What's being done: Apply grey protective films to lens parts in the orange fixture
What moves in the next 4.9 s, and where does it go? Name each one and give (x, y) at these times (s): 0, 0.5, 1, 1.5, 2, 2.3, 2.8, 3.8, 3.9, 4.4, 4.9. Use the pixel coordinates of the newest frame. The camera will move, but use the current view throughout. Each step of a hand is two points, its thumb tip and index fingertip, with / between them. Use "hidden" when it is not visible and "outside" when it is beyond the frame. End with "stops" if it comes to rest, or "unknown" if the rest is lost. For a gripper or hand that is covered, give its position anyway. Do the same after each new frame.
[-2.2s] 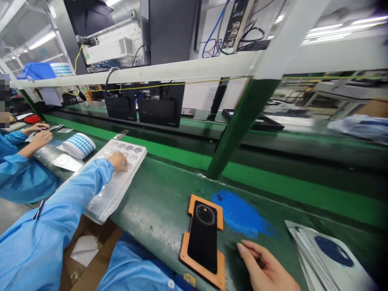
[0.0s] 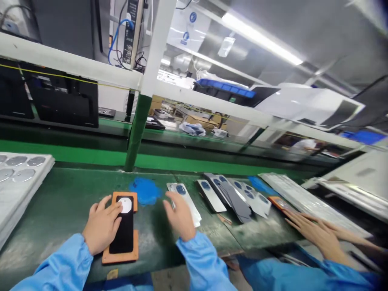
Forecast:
grey protective film with white backing: (187, 202) (193, 203) (134, 235) (86, 272) (91, 271) (95, 267) (98, 264) (132, 248) (127, 227) (120, 220) (118, 218)
round blue liner: (181, 190) (184, 186) (131, 201) (115, 224) (117, 227) (119, 227) (119, 223) hidden hidden hidden hidden
right hand: (165, 202)/(165, 195) (193, 192)/(197, 198) (141, 231)/(142, 214) (113, 241)/(109, 231) (114, 240)/(111, 240) (116, 240)/(113, 236) (118, 236)/(118, 244) (133, 246)/(130, 224) (136, 230)/(127, 214) (134, 228)/(119, 216) (131, 230)/(118, 217)

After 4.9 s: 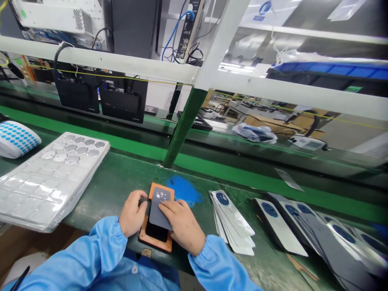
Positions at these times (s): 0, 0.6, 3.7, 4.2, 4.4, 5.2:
grey protective film with white backing: (161, 208) (159, 216) (111, 175) stops
round lens part: hidden hidden hidden hidden (70, 159) (153, 206)
left hand: (143, 203)/(146, 196) (157, 196)/(160, 189) (12, 175)/(15, 174) (75, 160)/(73, 157) (71, 161)/(69, 156) (136, 200)/(140, 197)
right hand: (171, 223)/(159, 206) (165, 235)/(161, 206) unknown

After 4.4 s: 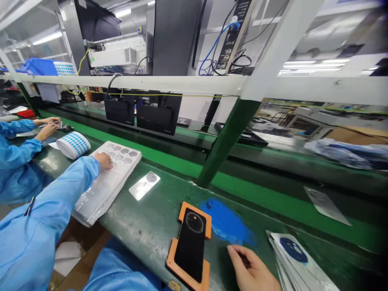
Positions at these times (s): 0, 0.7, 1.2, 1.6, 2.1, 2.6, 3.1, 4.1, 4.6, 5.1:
round lens part: (110, 164) (191, 232) (191, 219) (193, 218) stops
grey protective film with white backing: (303, 265) (303, 265) (303, 265) (303, 265) (307, 280) (249, 270) (197, 284) (199, 287) (191, 282) outside
round blue liner: (293, 249) (293, 249) (293, 249) (293, 249) (288, 247) (250, 241) (205, 258) (208, 261) (227, 223) hidden
left hand: (111, 166)/(110, 161) (170, 218)/(175, 216) (169, 223)/(172, 224) (179, 223)/(185, 220) (187, 225)/(195, 223) (206, 248)/(205, 237) (197, 272)/(207, 258) (196, 275)/(209, 263) (188, 262)/(194, 245) (211, 274)/(215, 252)
right hand: (228, 247)/(231, 248) (197, 233)/(194, 223) (194, 233)/(190, 226) (194, 233)/(188, 222) (308, 276)/(336, 277) (271, 276)/(278, 259) (209, 272)/(205, 263) (216, 278)/(211, 282) (240, 228)/(233, 221) unknown

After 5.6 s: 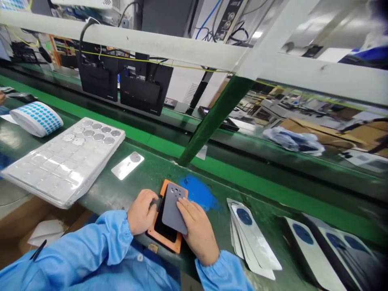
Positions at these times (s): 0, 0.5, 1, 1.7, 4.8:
grey protective film with white backing: (175, 209) (173, 212) (173, 209) (167, 222) (131, 166)
left hand: (152, 206)/(158, 201) (152, 204)/(157, 200) (157, 196)/(163, 192) (169, 205)/(162, 197) (124, 158)/(122, 156)
right hand: (186, 219)/(177, 203) (185, 225)/(175, 207) (184, 224)/(173, 207) (159, 175)/(160, 168) (203, 211)/(202, 206)

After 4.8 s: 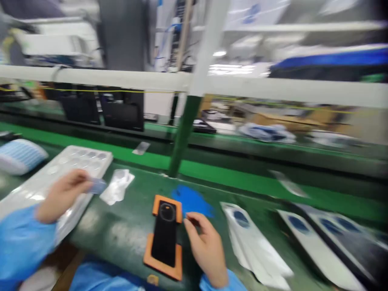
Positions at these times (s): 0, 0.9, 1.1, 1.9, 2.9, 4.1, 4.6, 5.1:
round lens part: (97, 186) (161, 213) (160, 209) (166, 209) (163, 212) stops
grey protective film with white backing: (256, 241) (256, 241) (256, 241) (256, 241) (183, 255) (165, 267) (160, 260) (189, 264)
round blue liner: (241, 219) (241, 219) (241, 219) (241, 219) (188, 222) (177, 235) (186, 200) hidden
left hand: (100, 181)/(99, 178) (145, 222)/(147, 222) (144, 221)/(147, 221) (159, 220)/(167, 213) (179, 244)/(178, 229) (166, 256)/(173, 239) (156, 246)/(161, 228) (178, 254)/(184, 233)
right hand: (184, 220)/(184, 215) (171, 210)/(166, 205) (162, 219)/(159, 216) (165, 226)/(159, 221) (192, 250)/(197, 230) (175, 254)/(174, 262) (196, 201)/(194, 202) unknown

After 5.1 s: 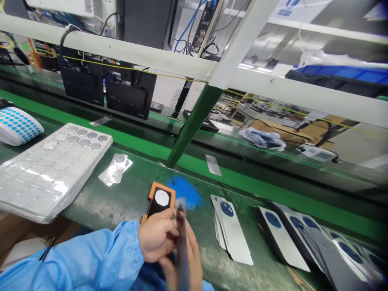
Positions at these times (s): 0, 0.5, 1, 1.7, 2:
grey protective film with white backing: (182, 242) (165, 210) (161, 212) stops
left hand: (175, 234)/(181, 217) (142, 208)/(146, 201) (142, 207)/(146, 201) (155, 197)/(160, 191) (157, 198)/(161, 192)

